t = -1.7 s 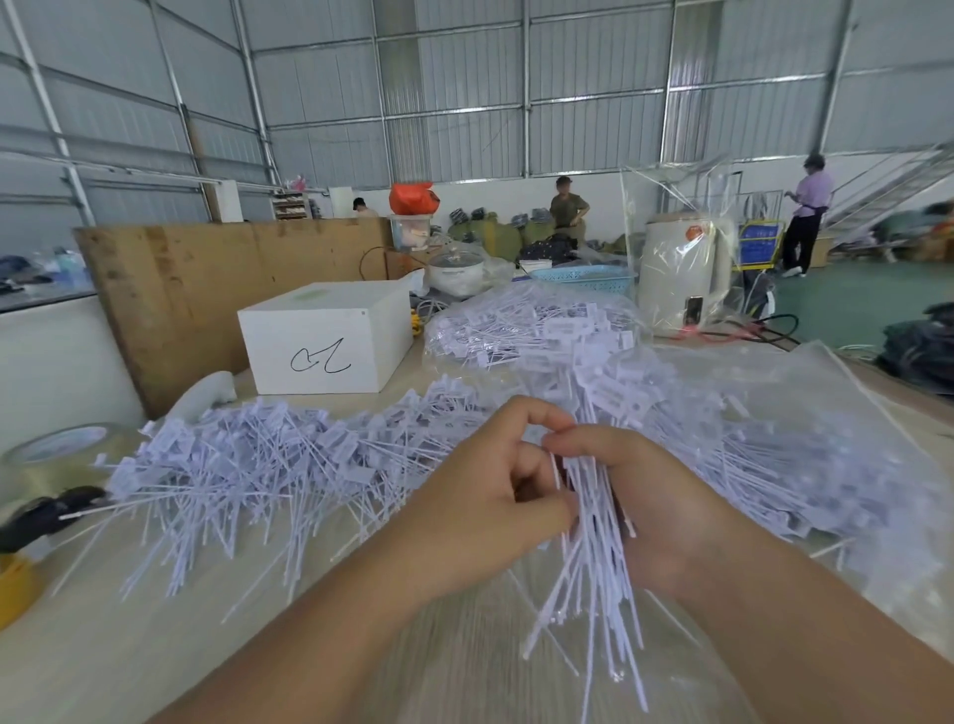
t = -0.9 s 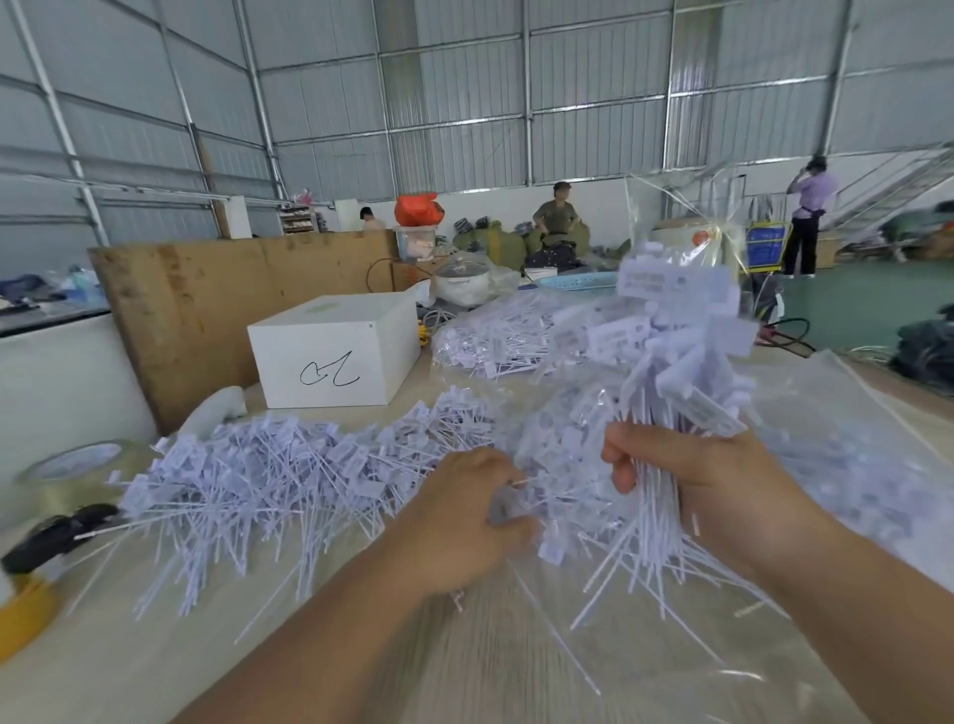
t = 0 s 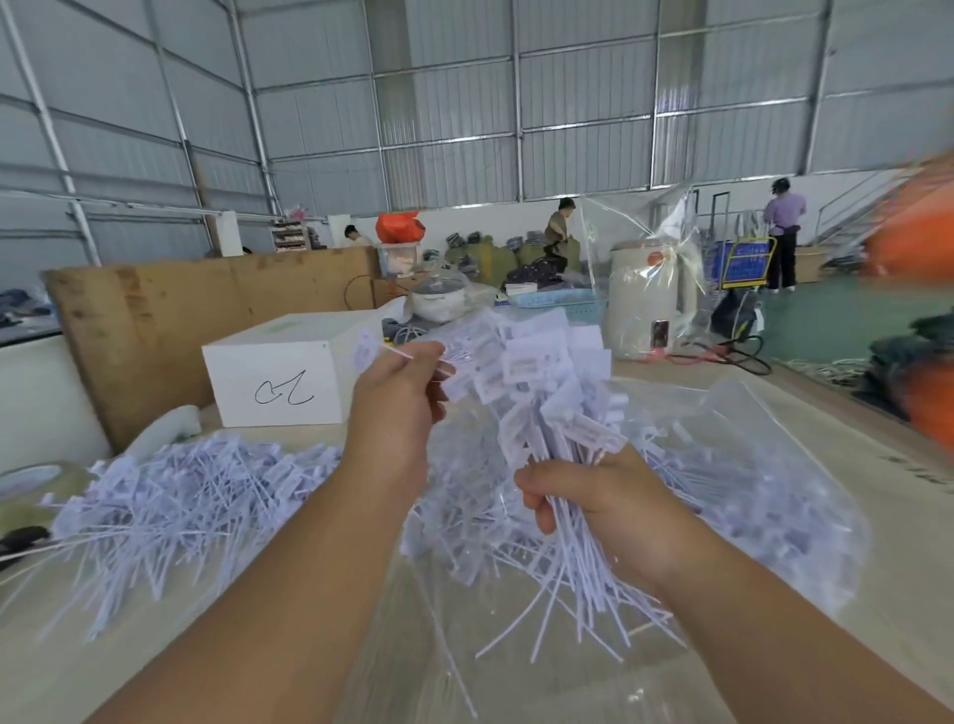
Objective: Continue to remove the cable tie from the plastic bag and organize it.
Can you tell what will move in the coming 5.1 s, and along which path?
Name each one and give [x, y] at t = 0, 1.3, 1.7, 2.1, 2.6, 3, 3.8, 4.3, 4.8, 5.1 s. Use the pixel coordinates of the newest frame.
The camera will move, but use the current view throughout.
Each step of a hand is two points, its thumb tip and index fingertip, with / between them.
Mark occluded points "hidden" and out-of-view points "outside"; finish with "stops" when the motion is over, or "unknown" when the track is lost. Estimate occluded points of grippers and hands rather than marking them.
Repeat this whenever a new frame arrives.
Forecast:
bundle of white cable ties: [559, 448] [585, 447] [587, 452] [596, 444] [622, 401] [626, 404] [628, 413] [636, 416] [677, 413] [670, 417]
clear plastic bag of cable ties: [656, 485] [630, 507] stops
single white cable tie: hidden hidden hidden hidden hidden hidden hidden hidden [595, 524] [512, 452]
left hand: [431, 348]/[446, 349] [474, 374]/[528, 414] [476, 422]/[498, 425] [515, 433]/[535, 427] [601, 492]/[599, 480] [630, 509]/[578, 491] [586, 491]/[570, 497] [576, 494]/[557, 515] [575, 525]/[550, 531] [478, 414]/[466, 438]
right hand: [511, 484]/[533, 498] [545, 480]/[549, 488] [563, 494]/[577, 480] [542, 478]/[572, 495] [556, 436]/[569, 431] [558, 428]/[573, 452] [556, 420]/[581, 446] [570, 413]/[588, 441] [624, 397]/[630, 414] [612, 407]/[622, 423]

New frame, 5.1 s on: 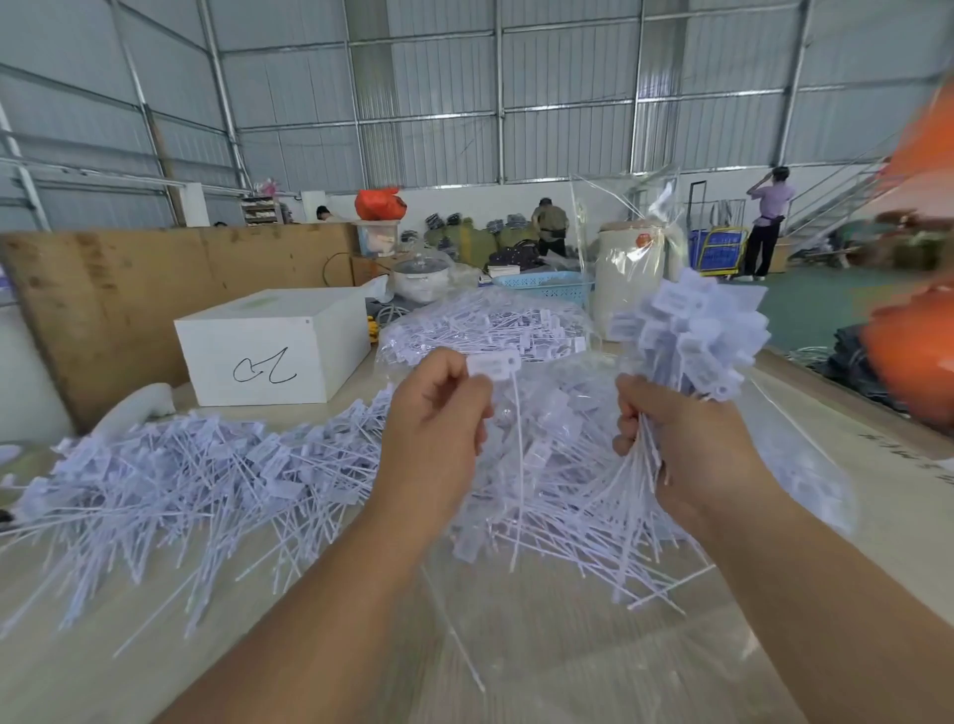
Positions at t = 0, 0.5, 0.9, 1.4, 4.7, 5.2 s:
bundle of white cable ties: [674, 391] [578, 399] [592, 384] [579, 398] [575, 437] [571, 438]
single white cable tie: [517, 425] [512, 373] hidden hidden hidden hidden
left hand: [481, 387]/[470, 411] [495, 364]/[485, 380] [466, 366]/[481, 388] [492, 342]/[523, 333] [519, 449]/[505, 423] [534, 452]/[531, 476]
right hand: [614, 382]/[626, 397] [525, 437]/[516, 407] [537, 432]/[542, 429] [531, 447]/[555, 448] [519, 510]/[520, 504] [523, 470]/[518, 460]

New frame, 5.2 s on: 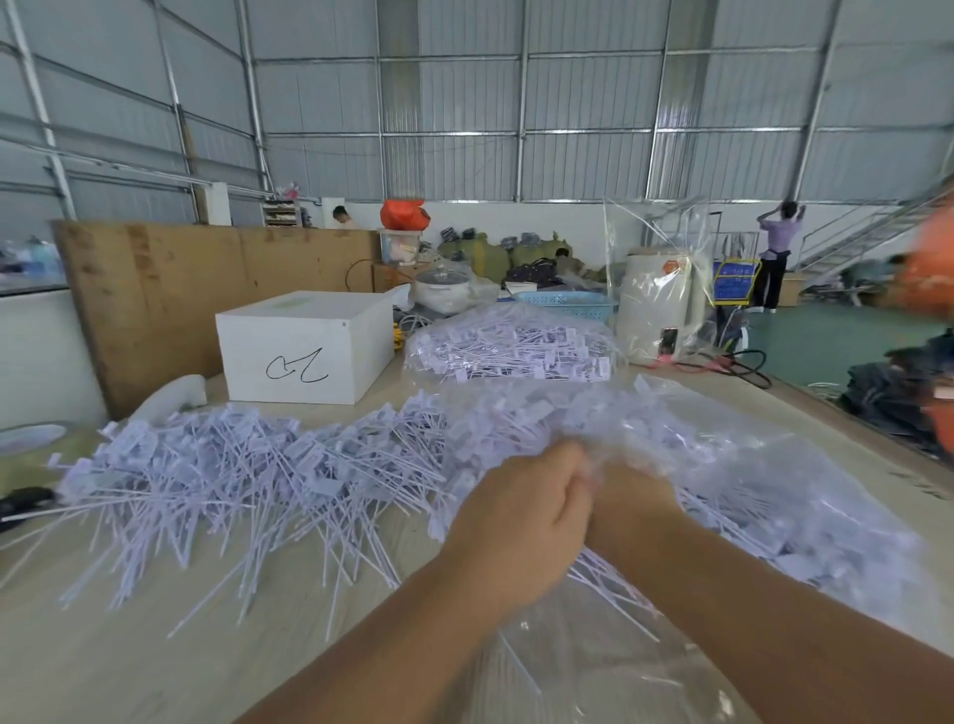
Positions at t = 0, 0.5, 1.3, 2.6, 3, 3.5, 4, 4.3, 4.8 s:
clear plastic bag of cable ties: [686, 500] [692, 497] [676, 493] [581, 453] stops
left hand: [591, 465]/[585, 489] [569, 488]/[551, 506] [548, 549]/[548, 567] [371, 454]/[344, 443] [368, 476]/[353, 480] [366, 482]/[367, 477] [409, 471]/[353, 446] [400, 469]/[352, 449] [394, 476]/[349, 452]
right hand: [563, 484]/[555, 473] [596, 515]/[597, 555] [539, 496]/[553, 512] [402, 454]/[404, 454] [391, 463]/[400, 468] [363, 448]/[409, 450] [374, 443]/[394, 444] [359, 443]/[383, 450] [412, 472]/[412, 467]

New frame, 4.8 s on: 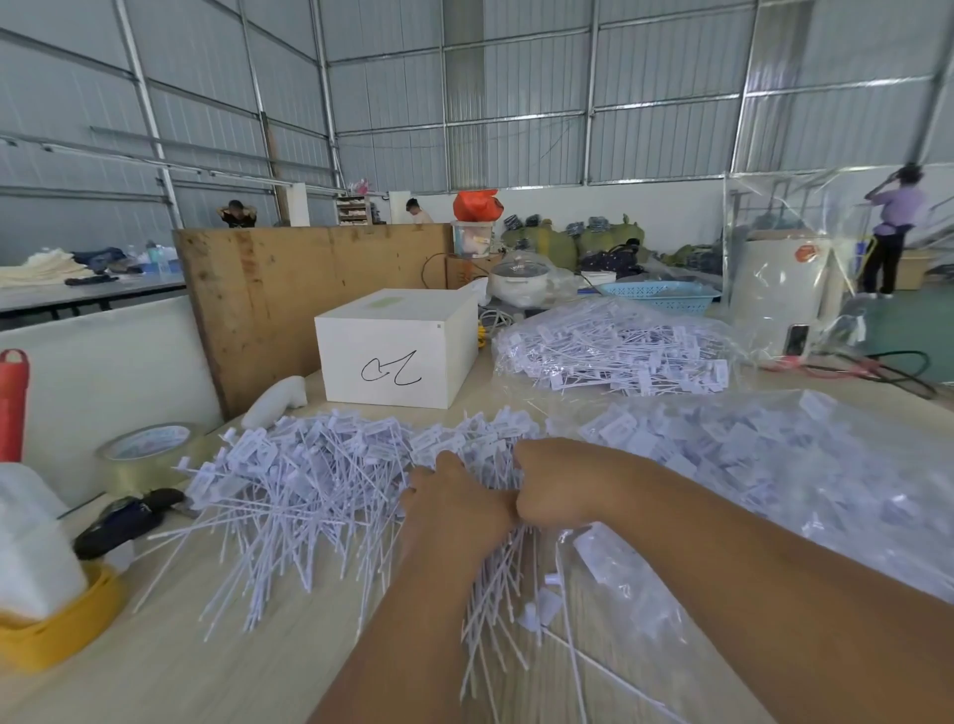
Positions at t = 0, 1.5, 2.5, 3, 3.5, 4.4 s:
large bundle of white cable ties: [495, 505] [492, 503] [500, 507] [500, 507] [505, 506] [514, 521]
left hand: [507, 499]/[453, 466] [512, 499]/[457, 472] [513, 500]/[455, 467] [520, 497]/[476, 490] [476, 505]/[472, 507] [487, 508]/[475, 507]
right hand: [532, 499]/[529, 493] [543, 554]/[550, 561] [544, 544]/[544, 548] [526, 535]/[544, 542] [543, 479]/[537, 459] [535, 493]/[554, 492]

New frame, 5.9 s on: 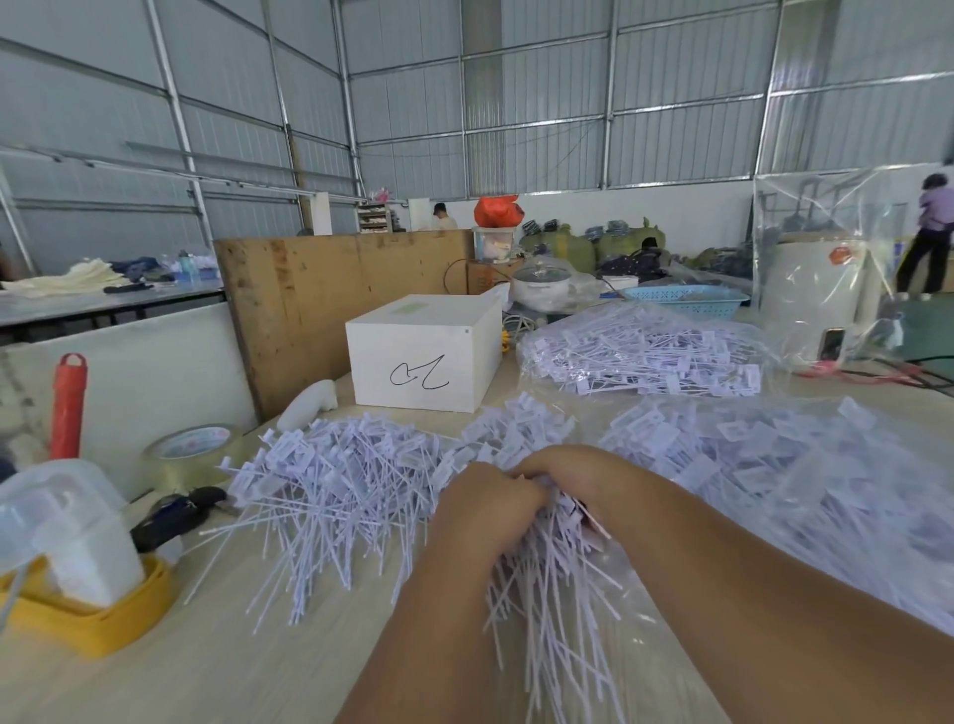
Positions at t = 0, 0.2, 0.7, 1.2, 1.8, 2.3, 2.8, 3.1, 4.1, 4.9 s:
large bundle of white cable ties: [537, 500] [545, 485] [597, 430] [630, 429] [657, 445] [691, 471] [700, 470] [704, 459] [796, 464] [753, 457]
left hand: [540, 497]/[519, 512] [530, 485]/[516, 504] [525, 452]/[506, 485] [640, 493]/[628, 445] [676, 531]/[646, 425] [721, 564]/[697, 436] [715, 573]/[670, 431] [693, 517]/[656, 427] [814, 635]/[774, 530] [721, 555]/[698, 530]
right hand: [508, 472]/[515, 485] [515, 457]/[510, 456] [570, 413]/[610, 387] [601, 420]/[631, 379] [638, 423]/[655, 406] [690, 447]/[741, 441] [677, 448]/[720, 448] [651, 489]/[659, 438] [722, 462]/[729, 439] [667, 471]/[683, 447]

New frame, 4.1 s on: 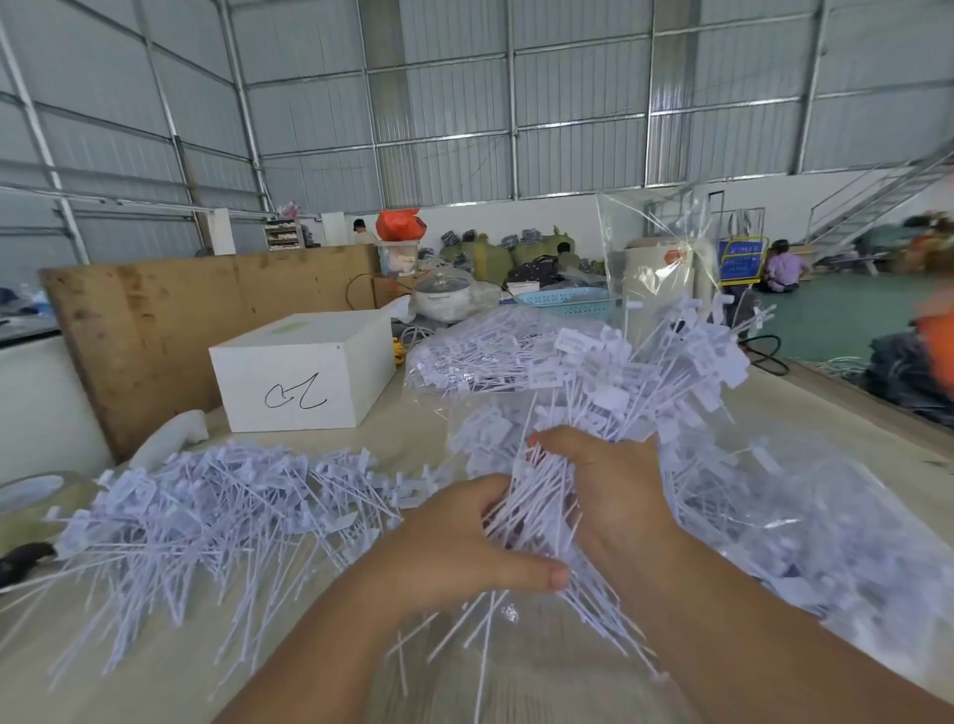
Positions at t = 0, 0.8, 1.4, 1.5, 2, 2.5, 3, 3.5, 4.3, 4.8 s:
large bundle of white cable ties: [581, 440] [555, 438] [517, 435] [515, 436] [495, 441] [439, 454] [460, 457] [466, 453] [505, 446] [508, 451]
left hand: [576, 584]/[564, 499] [526, 529]/[513, 510] [479, 489]/[460, 495] [479, 503]/[464, 501] [492, 530]/[492, 500] [437, 517]/[427, 504] [438, 522]/[431, 508] [446, 525]/[428, 510] [514, 542]/[523, 515] [521, 549]/[536, 507]
right hand: [529, 447]/[546, 425] [484, 460]/[510, 437] [465, 473]/[463, 487] [471, 465]/[458, 484] [464, 472]/[444, 510] [487, 457]/[499, 485] [631, 422]/[603, 413] [580, 494]/[598, 474] [516, 480]/[523, 470] [527, 505]/[515, 478]

